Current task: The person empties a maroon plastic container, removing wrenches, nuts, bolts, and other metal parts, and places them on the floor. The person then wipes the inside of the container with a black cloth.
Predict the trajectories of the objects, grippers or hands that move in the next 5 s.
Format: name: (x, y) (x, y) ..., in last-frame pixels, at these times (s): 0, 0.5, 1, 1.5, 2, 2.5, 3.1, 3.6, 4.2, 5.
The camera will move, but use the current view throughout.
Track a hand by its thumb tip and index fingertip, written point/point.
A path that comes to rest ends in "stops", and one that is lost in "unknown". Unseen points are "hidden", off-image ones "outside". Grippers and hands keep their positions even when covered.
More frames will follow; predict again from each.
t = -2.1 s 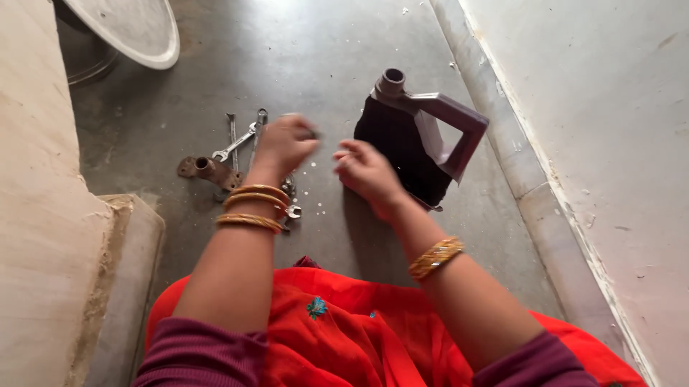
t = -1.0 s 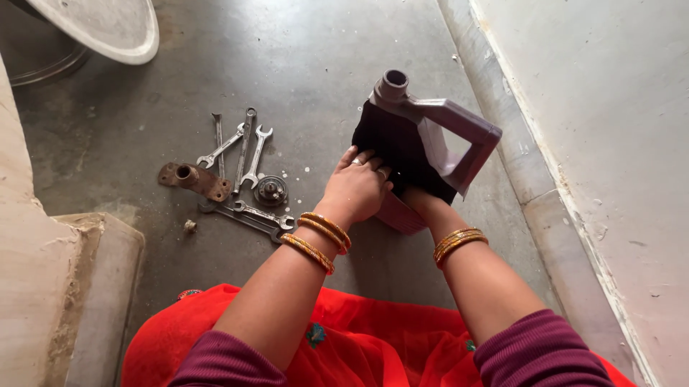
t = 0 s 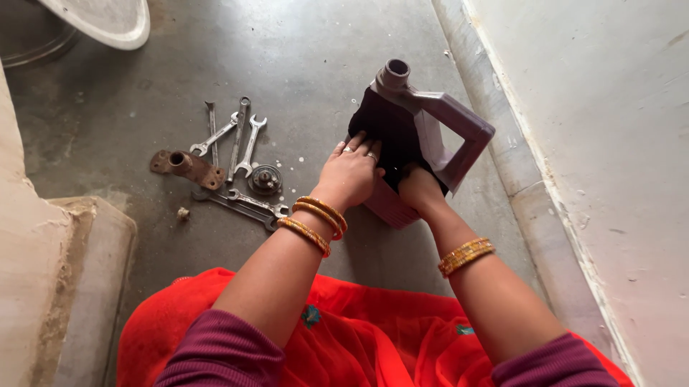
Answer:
short silver open-ended wrench: hidden (412, 145) (356, 135) (279, 108) (254, 130) (271, 151) (289, 158) stops
slim silver open-ended wrench: hidden (403, 153) (343, 149) (272, 128) (240, 137) (245, 134) (250, 144) (282, 164) (301, 159) (307, 140)
metal ring: hidden hidden (385, 178) (348, 181) hidden hidden hidden hidden hidden (268, 168)
left hand: (380, 170)/(376, 142) (371, 144)/(349, 119) (348, 131)/(353, 125) (270, 103)/(274, 101) (249, 121)/(251, 121) (265, 132)/(265, 136) (255, 127)/(261, 136) (279, 138)/(275, 150) (301, 129)/(289, 131) (364, 168)/(374, 147)
right hand: (405, 176)/(405, 169) (440, 166)/(430, 157) (395, 169)/(382, 153) (361, 178)/(352, 161) (280, 196)/(277, 171) (287, 166)/(278, 167) (318, 181)/(316, 182) (292, 173)/(280, 174) (313, 184)/(307, 179) (379, 166)/(377, 169)

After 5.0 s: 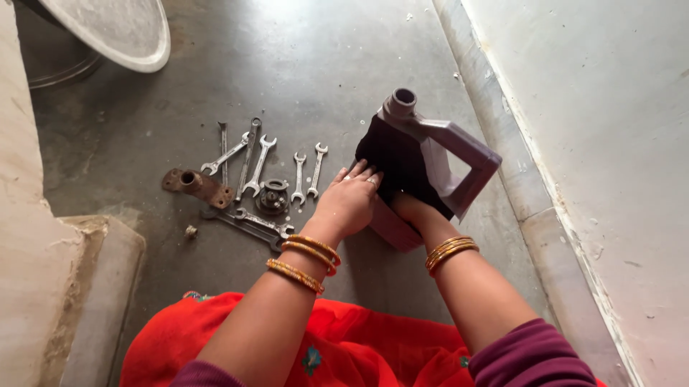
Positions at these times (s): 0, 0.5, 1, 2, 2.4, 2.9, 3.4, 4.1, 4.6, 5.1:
large silver open-ended wrench: hidden hidden hidden (409, 146) (377, 176) (363, 173) (358, 165) (336, 170) (306, 203) (300, 178)
silver wrench with a broken jaw: hidden hidden hidden (402, 155) (369, 177) (346, 176) (337, 173) (273, 141) (228, 124) (233, 126)
left hand: (369, 194)/(379, 173) (366, 187)/(376, 170) (359, 172)/(374, 156) (364, 174)/(369, 153) (371, 190)/(373, 189) (364, 180)/(365, 181) (350, 179)/(352, 177) (289, 153)/(292, 153) (246, 122)/(253, 129) (246, 122)/(256, 125)
right hand: (385, 190)/(383, 192) (378, 188)/(377, 189) (373, 189)/(372, 189) (389, 147)/(381, 131) (375, 154)/(354, 143) (360, 159)/(336, 154) (360, 165)/(347, 156) (337, 170)/(328, 162) (302, 198)/(298, 195) (308, 190)/(302, 182)

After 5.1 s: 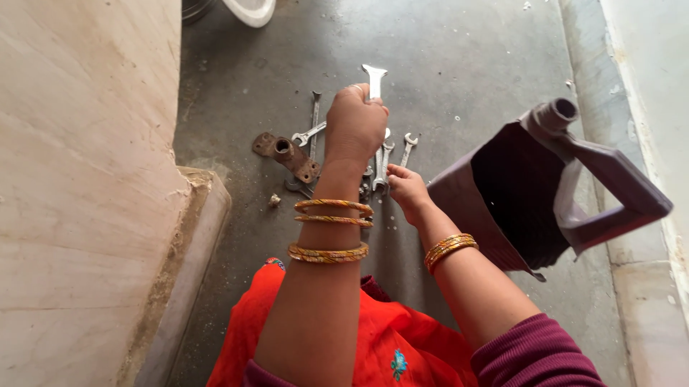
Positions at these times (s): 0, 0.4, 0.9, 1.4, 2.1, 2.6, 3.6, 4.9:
maroon cut-open plastic container: (536, 191) (536, 191) (536, 191) (536, 191) (536, 190) (521, 199) (526, 200) (526, 207)
silver wrench with a broken jaw: (375, 108) (388, 109) (390, 172) (382, 165) (370, 143) stops
left hand: (377, 102)/(383, 107) (389, 129)/(382, 100) (392, 113)/(366, 93) (397, 100)/(380, 84) (487, 202)/(502, 180) (481, 212)/(503, 189) (485, 218)/(502, 188) (510, 225)/(506, 212)
right hand: (389, 178)/(383, 167) (419, 137)/(395, 140) (395, 181)/(392, 186) (389, 172)/(382, 174) (474, 227)/(475, 221) (482, 230)/(473, 222) (464, 207)/(470, 187) (537, 193)/(515, 188)

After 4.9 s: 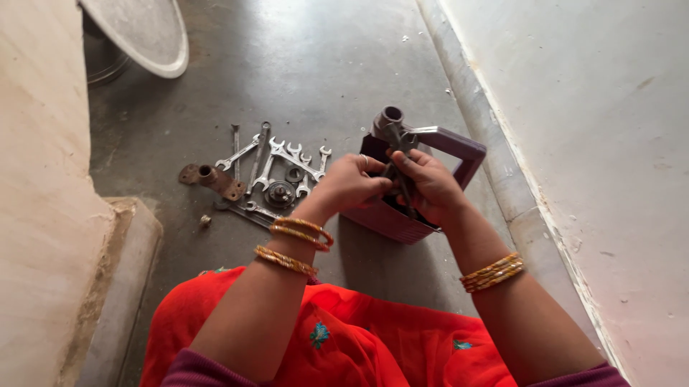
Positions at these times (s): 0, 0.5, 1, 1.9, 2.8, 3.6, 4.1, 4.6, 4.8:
dark flat metal chisel: (403, 167) (320, 187) (323, 184) (315, 185) (302, 175) (294, 176) stops
left hand: (390, 182)/(390, 175) (270, 168)/(275, 174) (253, 160)/(245, 166) (243, 143)/(235, 144) (248, 140)/(242, 141) (336, 145)/(337, 139) (376, 176)/(386, 162) (383, 191)/(389, 167) (382, 192)/(388, 167)
right hand: (401, 152)/(390, 154) (307, 169)/(309, 172) (316, 168)/(316, 172) (307, 164)/(306, 170) (308, 189)/(302, 178) (318, 187)/(321, 172) (403, 201)/(399, 201) (390, 186)/(392, 182) (389, 187)/(391, 182)

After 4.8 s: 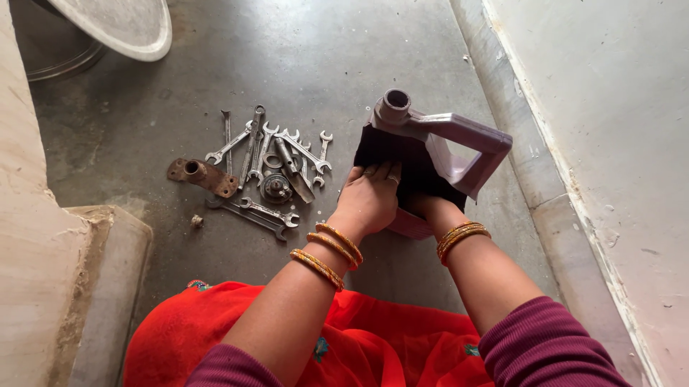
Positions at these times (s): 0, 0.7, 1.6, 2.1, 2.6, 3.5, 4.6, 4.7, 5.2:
maroon cut-open plastic container: (424, 163) (422, 163) (424, 163) (426, 173) (419, 183) stops
steel double open-ended wrench: hidden hidden hidden (412, 181) (422, 184) (433, 187) (435, 194) (435, 194) (436, 188)
small dark nut and bolt: hidden hidden hidden hidden (401, 171) (382, 159) (389, 167) (390, 168) (386, 157)
left hand: (388, 191)/(394, 162) (387, 192)/(395, 164) (390, 192)/(396, 166) (390, 168)/(397, 151) (400, 195)/(401, 158) (367, 142)/(384, 164) (380, 161)/(396, 157) (378, 161)/(397, 156) (372, 156)/(392, 140)
right hand: (396, 180)/(399, 174) (396, 192)/(395, 187) (394, 188)/(395, 185) (400, 182)/(399, 177) (409, 162)/(402, 168) (446, 130)/(399, 148) (411, 167)/(408, 168) (410, 168)/(404, 167) (428, 153)/(418, 162)

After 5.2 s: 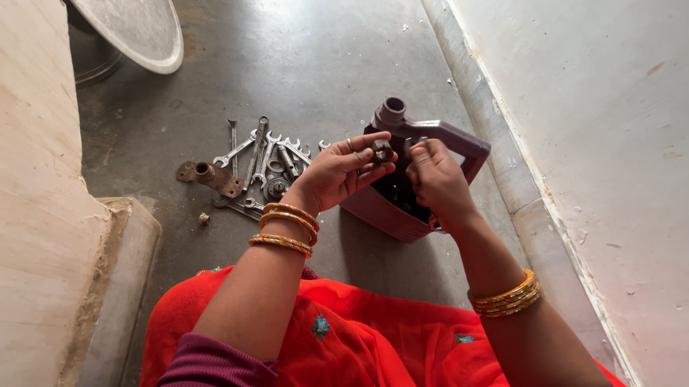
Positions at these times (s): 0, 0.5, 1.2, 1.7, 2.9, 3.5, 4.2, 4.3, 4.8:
steel double open-ended wrench: (424, 177) (408, 169) (420, 172) (397, 165) hidden (409, 152) (390, 155) (389, 155) (377, 156)
small dark nut and bolt: (382, 151) (380, 149) (378, 150) (372, 147) (365, 148) stops
left hand: (370, 149)/(387, 136) (370, 149)/(385, 134) (370, 158)/(385, 135) (368, 153)/(376, 134) (356, 147)/(368, 139) (344, 130)/(361, 148) (351, 134)/(364, 142) (351, 135)/(366, 142) (349, 136)/(366, 133)
right hand: (417, 147)/(409, 156) (396, 155)/(394, 153) (408, 140)/(396, 148) (383, 155)/(379, 139) (390, 155)/(387, 133) (398, 138)/(395, 133) (382, 158)/(385, 134) (380, 156)/(383, 133) (370, 159)/(379, 147)

